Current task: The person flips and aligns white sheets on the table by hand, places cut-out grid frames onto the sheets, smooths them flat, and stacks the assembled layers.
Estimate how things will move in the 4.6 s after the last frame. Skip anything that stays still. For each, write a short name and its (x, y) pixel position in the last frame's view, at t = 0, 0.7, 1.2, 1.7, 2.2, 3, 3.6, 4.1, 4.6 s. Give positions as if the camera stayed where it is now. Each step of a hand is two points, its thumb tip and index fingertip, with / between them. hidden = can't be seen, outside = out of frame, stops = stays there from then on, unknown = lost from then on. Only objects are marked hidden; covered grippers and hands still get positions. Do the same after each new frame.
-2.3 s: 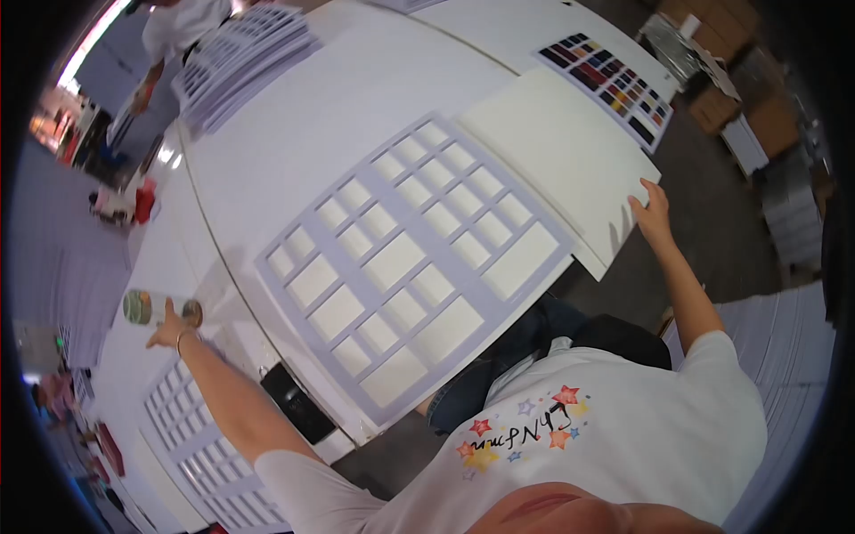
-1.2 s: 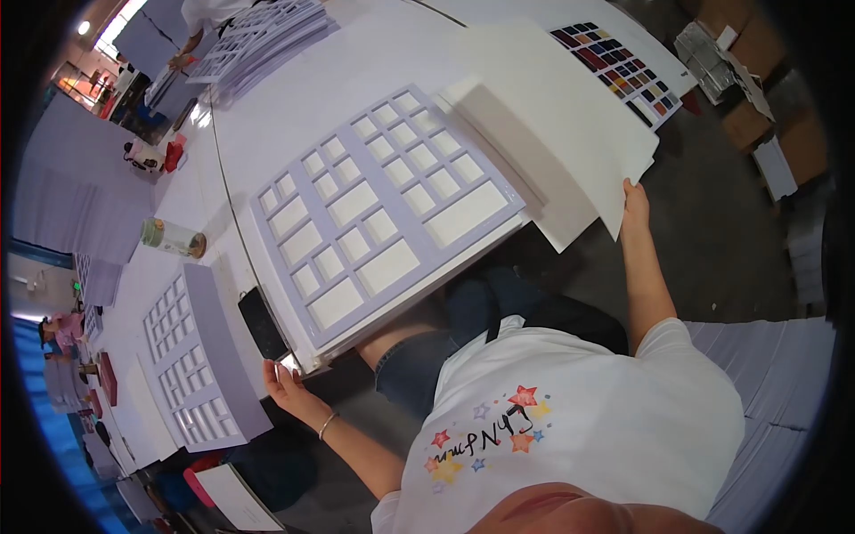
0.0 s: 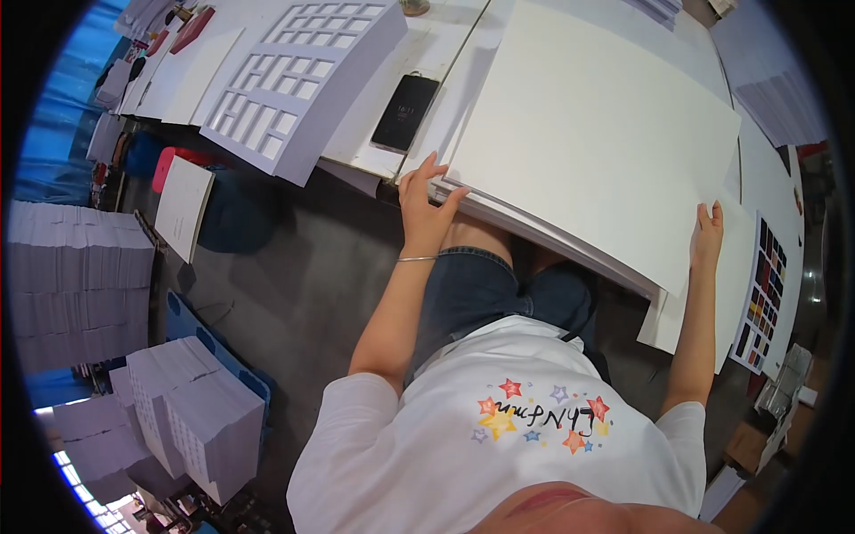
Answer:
large white sheet: (594, 140) (601, 147) (599, 142) (593, 161) (588, 166) (590, 164) (590, 166) (586, 152) (603, 151)
left hand: (465, 193)/(436, 155) (463, 190)/(455, 176) (462, 190)/(456, 177) (461, 188)/(455, 177) (462, 188)/(456, 176) (459, 189)/(453, 175) (463, 190)/(458, 178) (486, 126)/(478, 114) (532, 95)/(514, 72)
right hand: (700, 204)/(705, 194) (700, 198)/(704, 191) (699, 197)/(699, 188) (700, 195)/(701, 185) (691, 195)/(694, 187) (683, 198)/(690, 189) (680, 198)/(686, 190) (682, 203)/(688, 190) (683, 205)/(688, 191)

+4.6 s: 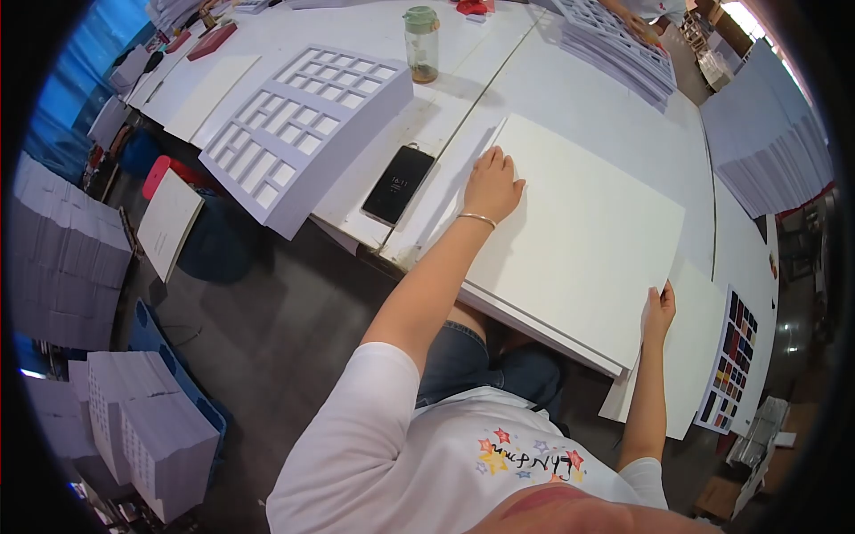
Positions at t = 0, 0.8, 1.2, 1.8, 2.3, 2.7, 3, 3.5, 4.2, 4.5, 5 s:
large white sheet: (581, 238) (581, 231) (567, 246) (550, 246) stops
large white sheet: (684, 347) (684, 347) (684, 347) (684, 347) (684, 347) (684, 347) (684, 347) (684, 347) (684, 347) (684, 347) (666, 350)
lavender cut-out grid frame: hidden hidden hidden (602, 129) (602, 129) (602, 129) (592, 124) (600, 137) (562, 265) (572, 249) (560, 247)
left hand: (520, 182)/(507, 158) (544, 161)/(520, 132) (545, 164)/(523, 133) (542, 165)/(526, 133) (490, 232)/(472, 190) (473, 247)/(455, 207) (471, 248)/(453, 206) (439, 242)/(431, 212) (420, 306)/(403, 252) (433, 277)/(415, 230) (435, 277)/(413, 235)
right hand: (653, 289)/(659, 275) (654, 291)/(660, 280) (650, 291)/(662, 279) (616, 215)/(634, 201) (629, 297)/(650, 283) (646, 273)/(666, 255) (607, 159)/(626, 150) (654, 195)/(674, 171) (600, 409)/(645, 354) (606, 385)/(643, 347) (657, 408)/(670, 438)

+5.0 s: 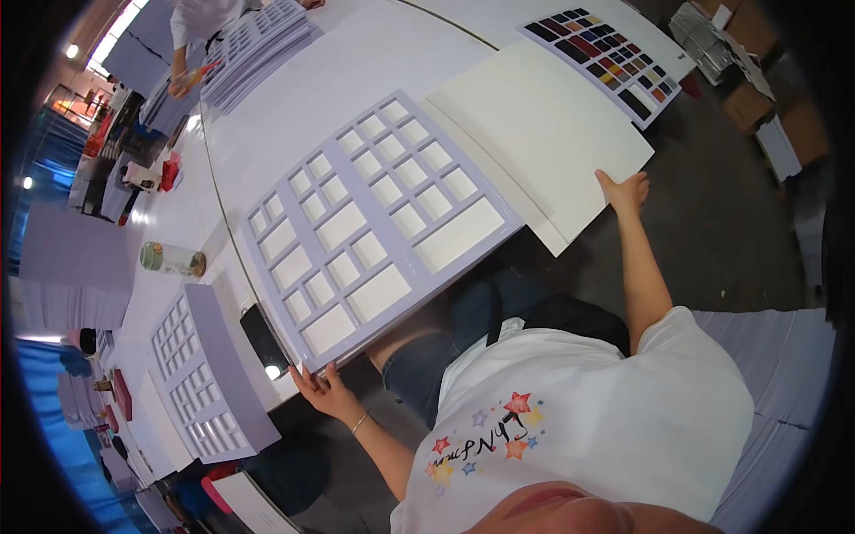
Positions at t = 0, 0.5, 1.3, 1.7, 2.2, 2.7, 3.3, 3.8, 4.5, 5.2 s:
large white sheet: (541, 136) (560, 117) (342, 220) (349, 217) (350, 218) (356, 218) (356, 223) (359, 231) (375, 236) (376, 235)
left hand: (330, 365)/(291, 366) (333, 364)/(291, 367) (324, 367)/(282, 376) (327, 363)/(283, 371) (326, 362)/(289, 366) (327, 362)/(308, 363) stops
right hand: (598, 173)/(644, 168) (630, 155)/(640, 145) (436, 122)/(425, 106) (434, 121)/(424, 107) (438, 121)/(432, 105) (437, 126)/(435, 108) (438, 127)/(431, 110) (436, 129)/(431, 111) (433, 141)/(431, 117) (435, 146)/(434, 119)

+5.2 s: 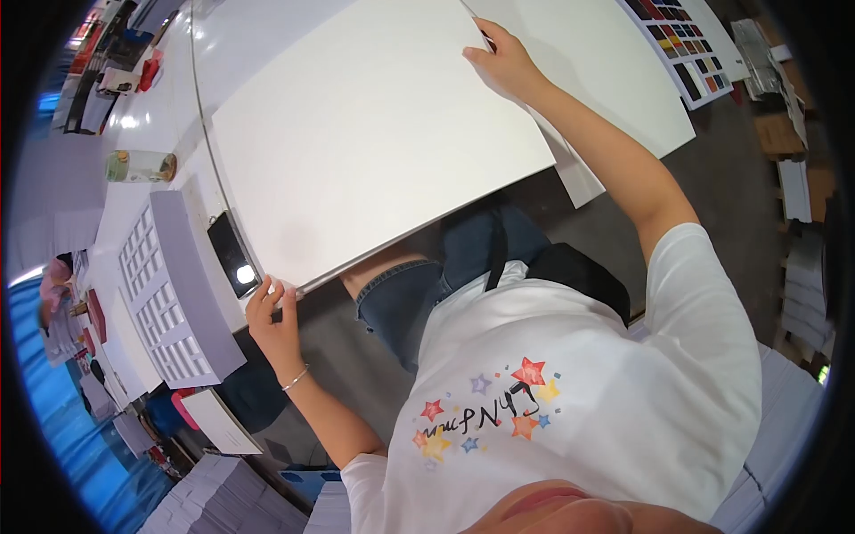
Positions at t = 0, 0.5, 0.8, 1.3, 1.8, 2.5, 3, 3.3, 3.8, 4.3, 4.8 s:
large white sheet: (374, 140) (364, 107) (362, 103) (365, 125) (360, 131) (360, 131) (360, 131) (358, 132) (358, 134) (346, 148) (348, 153)
left hand: (290, 289)/(278, 286) (249, 141)/(224, 147) (254, 140)/(226, 147) (262, 134)/(226, 145) (262, 137)/(228, 143) (304, 234)/(258, 223) unknown
right hand: (465, 50)/(469, 21) (468, 49)/(463, 21) (473, 48)/(467, 20) (474, 55)/(482, 23) (306, 69)/(314, 34) (374, 17)/outside (473, 143)/(450, 106) (514, 98)/(517, 72) (524, 78)/(492, 79) (520, 93)/(485, 89) (528, 77)/(501, 66)

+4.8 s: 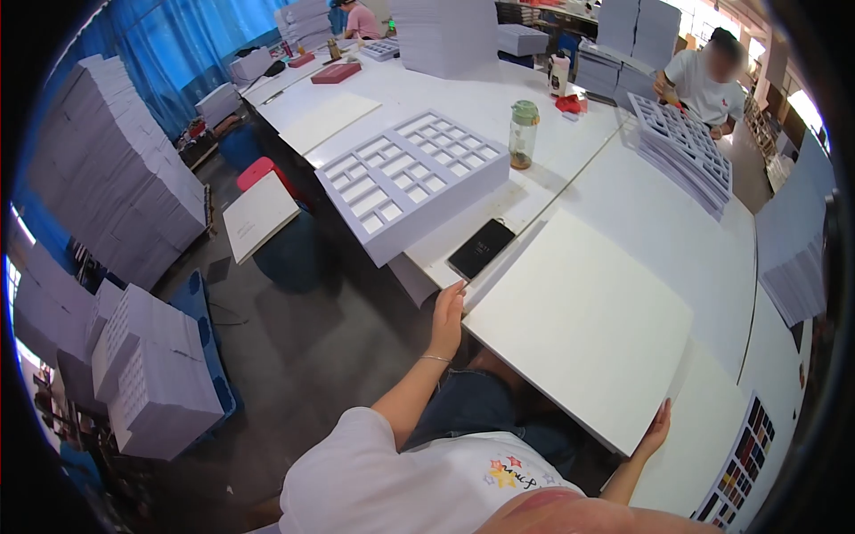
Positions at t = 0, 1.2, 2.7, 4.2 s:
large white sheet: (585, 327) (588, 325) (609, 320) (609, 320)
lavender cut-out grid frame: hidden (653, 216) (611, 320) (611, 320)
left hand: (460, 298)/(463, 285) (474, 350)/(476, 345) (433, 257)/(432, 215) unknown
right hand: (670, 414)/(668, 396) (669, 274)/(674, 266) unknown

